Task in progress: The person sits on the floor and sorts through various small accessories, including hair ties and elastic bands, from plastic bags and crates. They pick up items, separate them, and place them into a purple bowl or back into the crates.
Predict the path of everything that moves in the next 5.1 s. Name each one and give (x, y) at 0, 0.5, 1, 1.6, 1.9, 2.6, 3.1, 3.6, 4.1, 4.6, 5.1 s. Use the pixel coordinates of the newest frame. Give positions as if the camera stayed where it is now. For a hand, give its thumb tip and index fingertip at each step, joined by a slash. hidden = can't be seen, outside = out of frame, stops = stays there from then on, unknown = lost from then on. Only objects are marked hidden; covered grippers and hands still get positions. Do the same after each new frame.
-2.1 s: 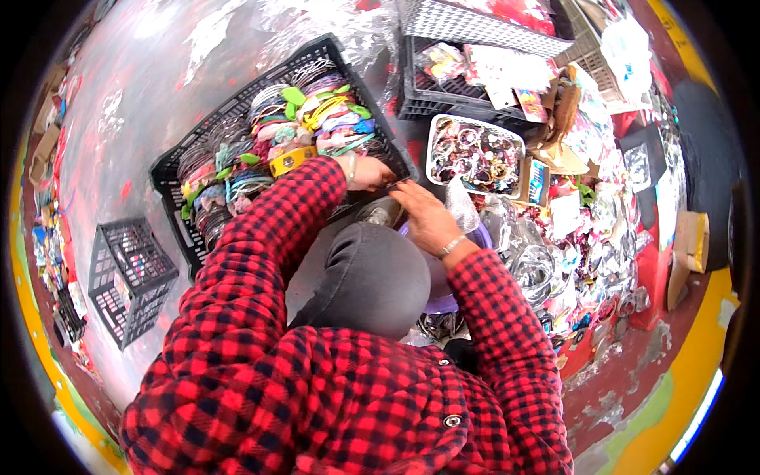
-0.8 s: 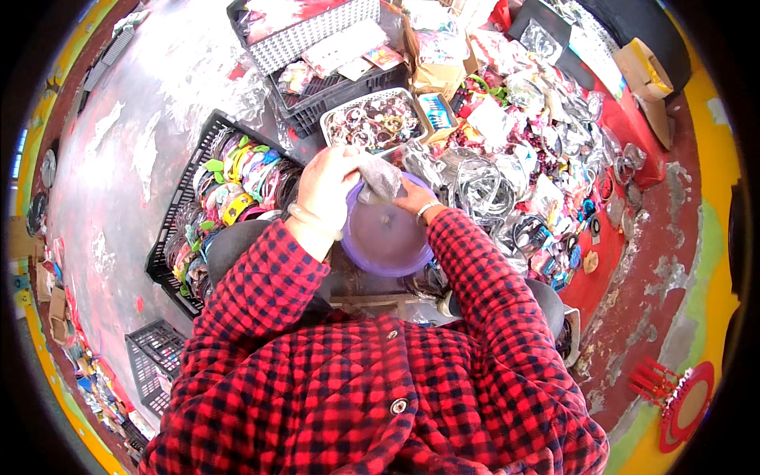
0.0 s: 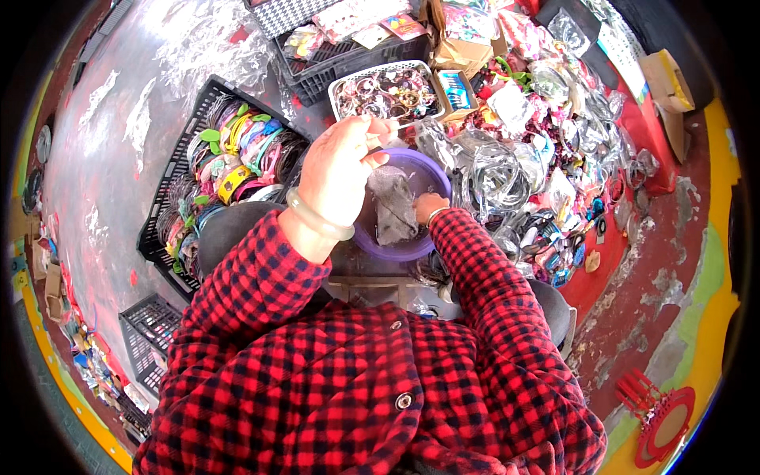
grey cleaning cloth: (394, 207) (400, 204) (400, 200) (405, 203) (423, 195) hidden hidden hidden hidden hidden hidden
left hand: (361, 120)/(380, 125) (363, 128)/(382, 138) (384, 153)/(387, 162) (400, 191)/(408, 198) (412, 204)/(423, 206) (407, 199)/(420, 205) (415, 197)/(428, 207) (417, 200)/(432, 208) (417, 198)/(430, 207) (417, 204)/(428, 212) (411, 202)/(423, 207)
right hand: (420, 215)/(415, 206) (407, 228)/(407, 216) (411, 202)/(408, 191) (392, 212)/(399, 207) (417, 197)/(425, 192) (417, 195)/(409, 191) (411, 195)/(414, 180) (415, 189)/(422, 175) (421, 192)/(421, 180) (419, 193)/(421, 183) (419, 195)/(417, 184)

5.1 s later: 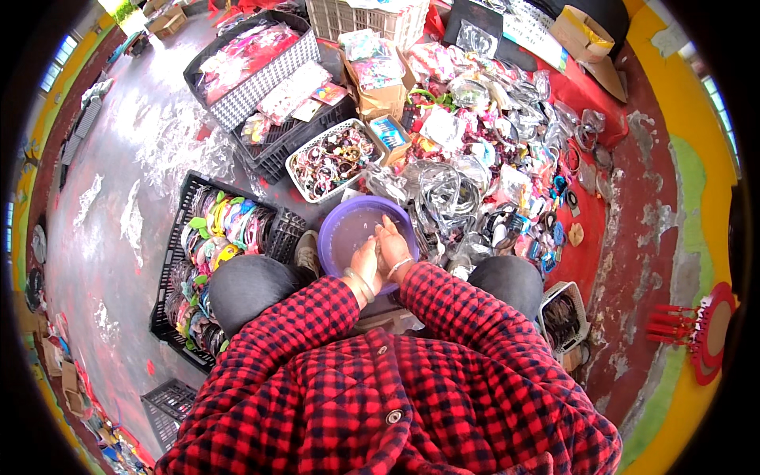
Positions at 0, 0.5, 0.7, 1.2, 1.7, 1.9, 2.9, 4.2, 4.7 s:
grey cleaning cloth: hidden hidden hidden hidden hidden hidden (389, 222) (408, 235) (407, 237)
left hand: (369, 233)/(382, 235) (365, 225)/(381, 229) (341, 218)/(354, 221) (368, 228)/(382, 234) (373, 236)/(379, 238) (371, 236)/(377, 237) (382, 218)/(382, 212) (452, 263)/(465, 245) (437, 251)/(433, 215)
right hand: (378, 228)/(375, 221) (372, 227)/(370, 216) (361, 244)/(355, 240) (367, 235)/(361, 245) (365, 240)/(358, 247) (363, 239)/(357, 246) (404, 215)/(396, 206) (412, 230)/(397, 220) (415, 233)/(420, 207)

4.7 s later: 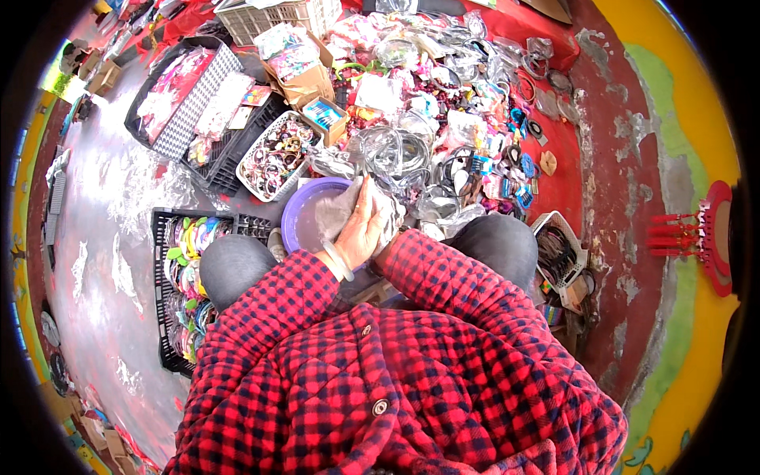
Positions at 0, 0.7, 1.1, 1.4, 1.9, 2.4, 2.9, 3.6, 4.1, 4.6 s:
grey cleaning cloth: (347, 208) (413, 182) (427, 174) (413, 188) (409, 194) (444, 160) (356, 170) (335, 176) (328, 187) (321, 178)
thin dark headbands: hidden hidden hidden hidden hidden hidden (346, 130) (304, 129) (324, 143) (305, 157)
left hand: (380, 213)/(368, 179) (359, 197)/(365, 193) (358, 202)/(368, 202) (362, 206)/(373, 206) (365, 212)/(375, 212) (361, 207)/(372, 209) (305, 141)/(318, 140) (307, 145)/(309, 148) (313, 148)/(317, 153) (277, 135)/(286, 140)
right hand: (354, 201)/(355, 174) (452, 173)/(430, 173) (458, 169)/(450, 168) (430, 164)/(424, 163) (429, 183)/(428, 185) (461, 145)/(462, 141) (373, 146)/(364, 120) (339, 148)/(331, 138) (326, 172)/(341, 171) (329, 189)/(336, 178)

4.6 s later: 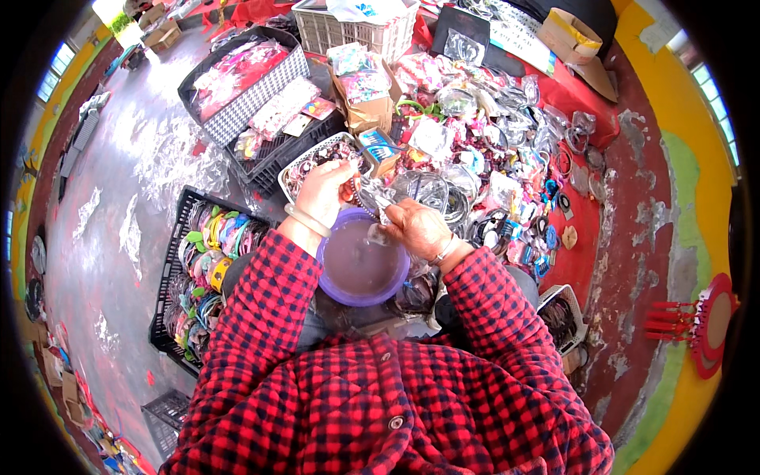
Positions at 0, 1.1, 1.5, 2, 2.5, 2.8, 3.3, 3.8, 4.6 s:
grey cleaning cloth: (380, 214) (390, 216) (459, 167) (395, 207) (413, 211) (433, 209) (410, 228) (425, 220) (378, 202)
thin dark headbands: (370, 190) (378, 167) (372, 190) (378, 227) (380, 226) (389, 211) (382, 225) (378, 208) (355, 188)
left hand: (350, 160)/(357, 168) (341, 156)/(357, 158) (364, 185)/(371, 182) (383, 210)/(384, 215) (376, 198)/(381, 208) (368, 186)/(379, 195) (388, 205)/(383, 223) (364, 185)/(360, 207) (338, 158)/(348, 170)
right hand: (385, 227)/(394, 218) (412, 214)/(411, 209) (480, 161)/(476, 148) (407, 216)/(396, 192) (418, 199)/(415, 200) (437, 186)/(425, 193) (410, 211)/(412, 217) (425, 205)/(418, 215) (387, 208)/(383, 189)

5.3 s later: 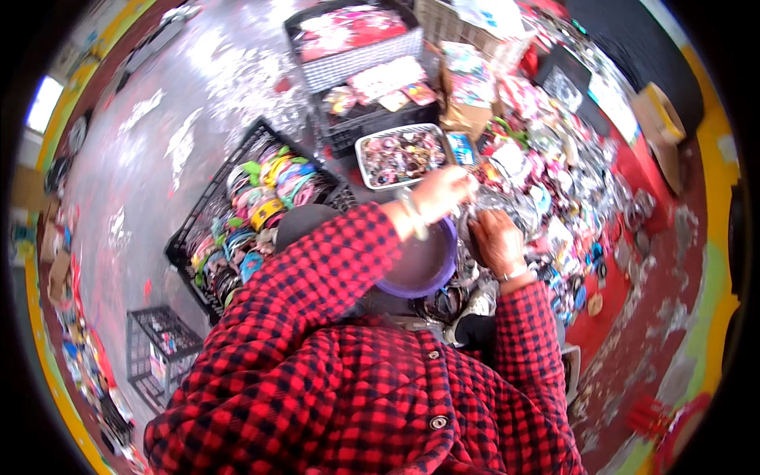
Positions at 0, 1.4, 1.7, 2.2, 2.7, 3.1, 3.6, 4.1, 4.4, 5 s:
grey cleaning cloth: (474, 241) (495, 295) (488, 293) (487, 296) (465, 286) (495, 267) (498, 232) (491, 214) (498, 212) (518, 223)
thin dark headbands: (469, 199) (290, 201) (320, 192) (328, 195) hidden hidden hidden hidden hidden hidden
bunch of thin grey and black headbands: hidden hidden hidden hidden hidden (495, 232) (490, 225) (485, 208) (487, 198) (478, 176)
left hand: (472, 181)/(475, 186) (283, 199)/(284, 192) (318, 195)/(317, 196) (321, 204)/(324, 202) (322, 204)/(322, 206) (347, 128)/(354, 125) (463, 195)/(463, 192) (466, 203)/(465, 200) (469, 181)/(471, 183) (474, 201)/(483, 188)
right hand: (472, 223)/(478, 221) (489, 275)/(485, 269) (482, 273)/(478, 267) (480, 275)/(476, 268) (470, 282)/(475, 280) (502, 266)/(494, 259) (500, 228)/(513, 229) (498, 212)/(499, 205) (513, 205)/(510, 195) (540, 209)/(537, 200)

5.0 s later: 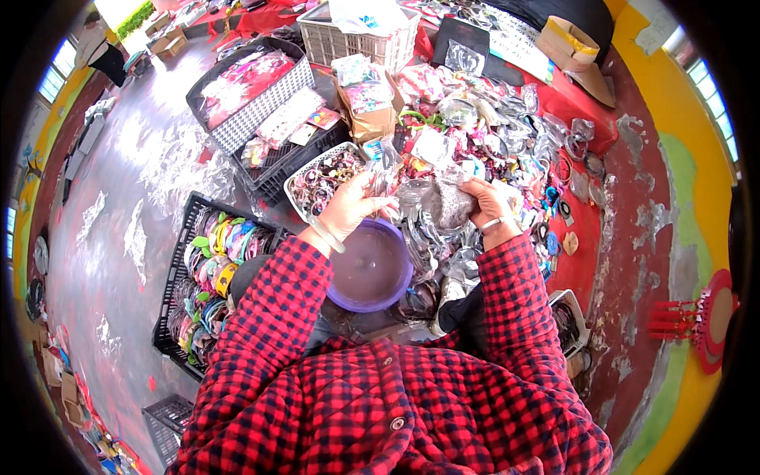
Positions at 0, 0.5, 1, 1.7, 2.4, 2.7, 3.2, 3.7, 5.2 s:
grey cleaning cloth: (444, 202) (411, 215) (415, 242) (434, 238) (462, 172) (473, 168) (384, 180) (392, 190) (390, 198)
bunch of thin grey and black headbands: (385, 176) (392, 196) (397, 211) (399, 216) (383, 170) (374, 184) (363, 178) (363, 198) (373, 201)
left hand: (387, 200)/(391, 185) (399, 219)/(406, 213) (394, 233)/(403, 233) (379, 232)/(388, 229) (357, 181)/(367, 179) (372, 186)/(381, 178) (380, 177)/(392, 158) (377, 180)/(395, 172) (368, 179)/(378, 181)
right hand: (460, 181)/(454, 173) (419, 202)/(414, 179) (402, 217)/(421, 219) (426, 211)/(424, 209) (481, 163)/(480, 151) (477, 165)/(481, 148) (426, 187)/(416, 177) (413, 193)/(409, 176) (393, 202)/(387, 200)

